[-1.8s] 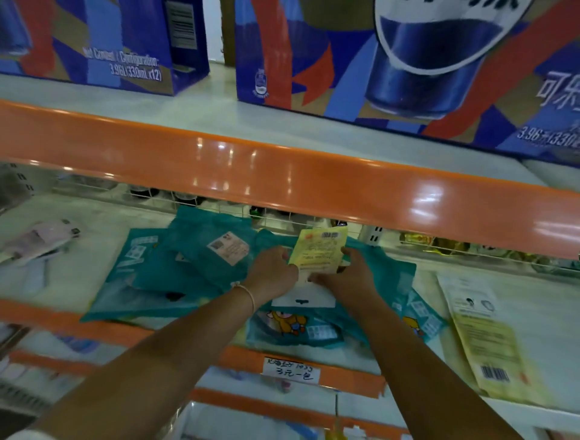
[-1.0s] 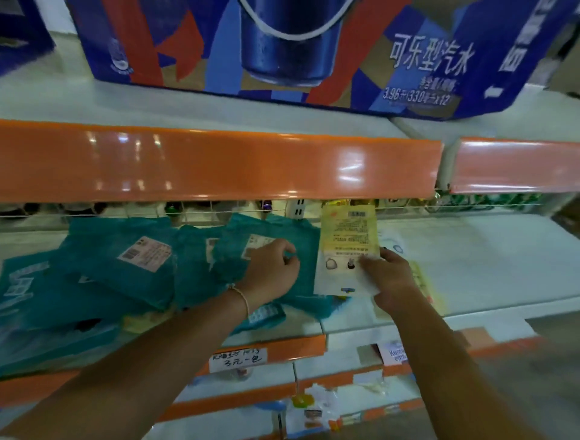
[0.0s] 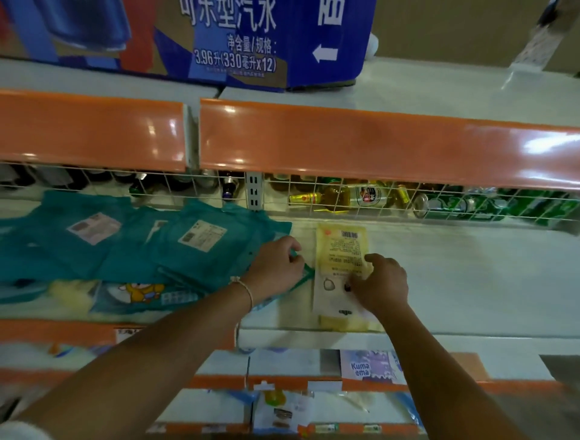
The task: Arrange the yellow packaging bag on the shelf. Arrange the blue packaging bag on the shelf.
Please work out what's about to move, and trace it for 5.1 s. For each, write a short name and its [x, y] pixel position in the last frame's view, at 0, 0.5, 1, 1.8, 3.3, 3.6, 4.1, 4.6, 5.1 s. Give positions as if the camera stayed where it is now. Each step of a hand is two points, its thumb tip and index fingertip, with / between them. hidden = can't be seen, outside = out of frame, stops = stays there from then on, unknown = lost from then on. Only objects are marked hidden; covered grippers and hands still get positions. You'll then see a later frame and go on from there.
teal packaging bag with white label: [217, 243] [214, 245] [193, 241] [344, 258] [464, 284] stops
teal packaging bag with cartoon girl: hidden hidden hidden [220, 254] [220, 254] [230, 257] [237, 256] [261, 243] [353, 250]
left hand: [301, 253]/[302, 246] [210, 242]/[213, 238] [158, 246]/[156, 252] [299, 241]/[294, 239] [327, 247]/[331, 249] [231, 244]/[240, 248] [195, 259]/[191, 266] [205, 238]/[205, 244] [320, 239]/[319, 249]
right hand: [351, 274]/[367, 256] [249, 259]/[250, 264] [229, 254]/[229, 247] [355, 275]/[355, 264] [358, 253]/[356, 257] [279, 268]/[281, 267] [241, 257]/[264, 253] [266, 264]/[269, 252] [378, 274]/[379, 268]

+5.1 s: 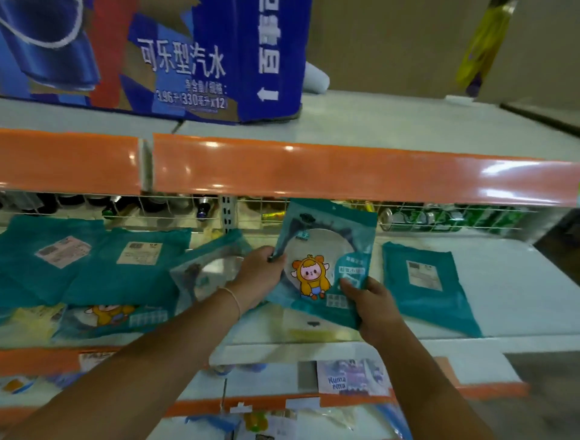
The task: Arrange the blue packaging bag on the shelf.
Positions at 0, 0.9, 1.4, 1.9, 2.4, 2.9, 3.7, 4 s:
teal packaging bag with cartoon girl: [322, 263] [408, 278] [425, 285] [432, 283] [432, 283] [432, 283] [432, 283] hidden
teal packaging bag with cartoon girl: [213, 275] [213, 275] [213, 275] [221, 282] [214, 284] [210, 272] [361, 266] [413, 282]
left hand: [285, 254]/[285, 263] [374, 270]/[369, 261] [331, 268]/[328, 255] [193, 272]/[187, 265] [184, 284]/[188, 280] [165, 262]/[163, 257] [324, 253]/[320, 244] [379, 266]/[370, 250]
right hand: [340, 284]/[343, 279] [447, 292]/[452, 296] [378, 269]/[394, 250] [248, 281]/[259, 260] [234, 280]/[255, 268] [237, 263]/[256, 258] [379, 264]/[379, 271] [436, 280]/[438, 287]

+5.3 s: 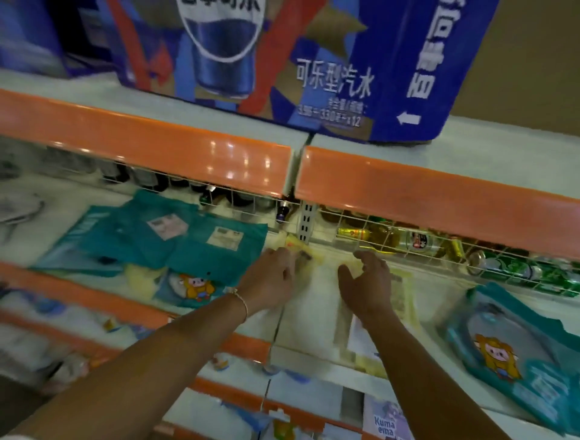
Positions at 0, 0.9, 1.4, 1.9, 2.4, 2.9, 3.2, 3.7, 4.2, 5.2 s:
pink carded item with pale handle: hidden [280, 269] [267, 249] [150, 228] [42, 207] [42, 211] [39, 213] [26, 209] stops
left hand: [288, 268]/[291, 261] [242, 256]/[247, 259] [225, 227]/[228, 236] [117, 220]/[109, 225] outside outside/[1, 206] outside/[4, 185] [107, 208]/[110, 214] [160, 234]/[167, 236] [186, 232]/[192, 230]
right hand: [342, 267]/[354, 254] [280, 277]/[286, 280] [276, 251]/[269, 246] [158, 225]/[149, 225] [73, 216]/[71, 215] [67, 214]/[62, 212] [91, 208]/[92, 207] [161, 231]/[180, 227] [186, 247]/[240, 254] [239, 248]/[242, 256]

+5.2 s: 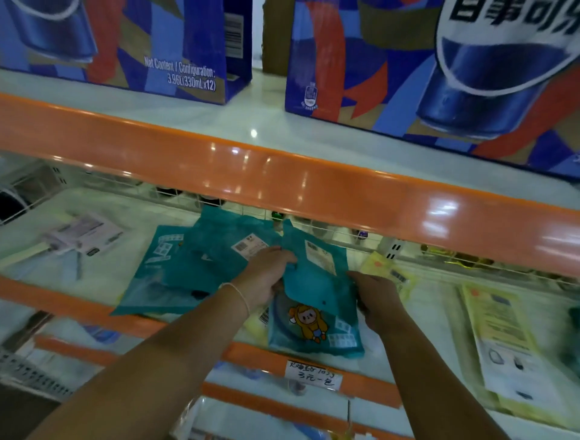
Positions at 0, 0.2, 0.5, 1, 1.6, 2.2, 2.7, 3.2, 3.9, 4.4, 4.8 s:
teal packaging bag with white label: [314, 270] [321, 271] [354, 294] [543, 339] outside outside outside stops
teal packaging bag with cartoon girl: [313, 325] [313, 325] [313, 325] [313, 325] [313, 325] [313, 325] [313, 325] [313, 325] [311, 309] [325, 297] [372, 296]
left hand: [294, 263]/[299, 260] [293, 266]/[301, 262] [321, 284]/[319, 298] [497, 318]/[476, 322] outside outside [475, 313]/[465, 304] [302, 282]/[297, 282] [274, 294]/[268, 298] [289, 285]/[284, 295] [337, 276]/[332, 288]
right hand: [345, 276]/[344, 283] [352, 278]/[342, 280] [381, 304]/[379, 296] [577, 356]/[573, 347] outside outside [540, 314]/[540, 303] [373, 302]/[378, 290] [338, 301]/[355, 293] [356, 295]/[355, 293] [400, 319]/[396, 308]

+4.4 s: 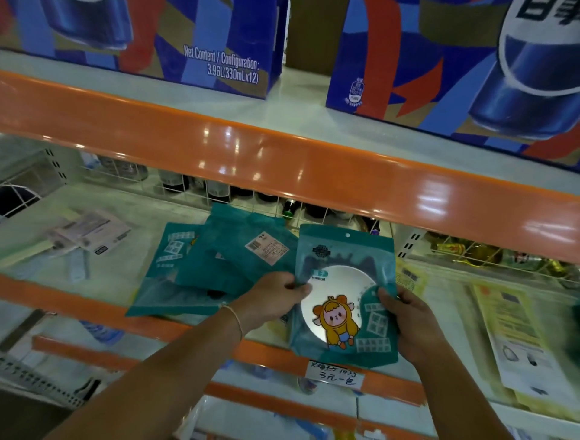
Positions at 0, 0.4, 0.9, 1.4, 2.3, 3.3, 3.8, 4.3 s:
teal packaging bag with cartoon girl: [344, 296] [385, 293] [525, 329] outside outside stops
yellow and white packaging bag: [410, 281] [410, 281] [410, 281] [410, 281] [410, 281] [387, 297] [391, 306] [479, 316]
left hand: [310, 284]/[303, 295] [357, 275]/[351, 287] [511, 316]/[484, 301] outside/[570, 326] [474, 310]/[457, 291] [354, 301]/[352, 299] [386, 328]/[388, 338] [450, 304]/[445, 314]
right hand: [376, 294]/[374, 292] [421, 318]/[416, 307] outside outside [544, 316]/[551, 299] [406, 307]/[418, 302] [412, 316]/[410, 322] [496, 313]/[494, 314]

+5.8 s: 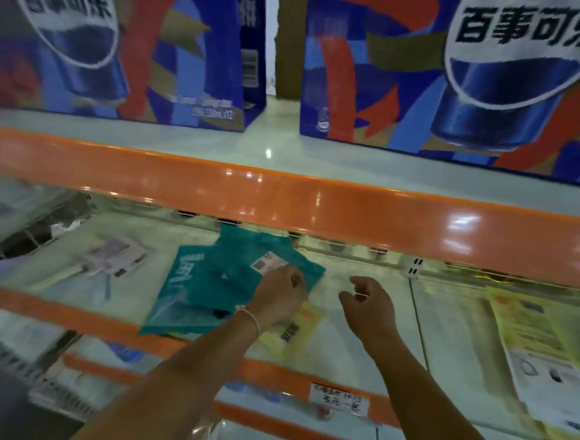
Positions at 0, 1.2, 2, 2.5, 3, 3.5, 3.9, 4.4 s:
teal packaging bag with white label: [263, 266] [313, 279] [523, 331] outside outside outside outside hidden
left hand: [300, 277]/[302, 290] [269, 252]/[265, 254] [501, 311]/[473, 286] outside outside [554, 338]/[537, 306] [370, 297]/[363, 280] [257, 307]/[255, 297]
right hand: [343, 291]/[351, 278] [324, 310]/[327, 294] outside outside outside outside [445, 311]/[452, 301] [310, 310]/[320, 297]

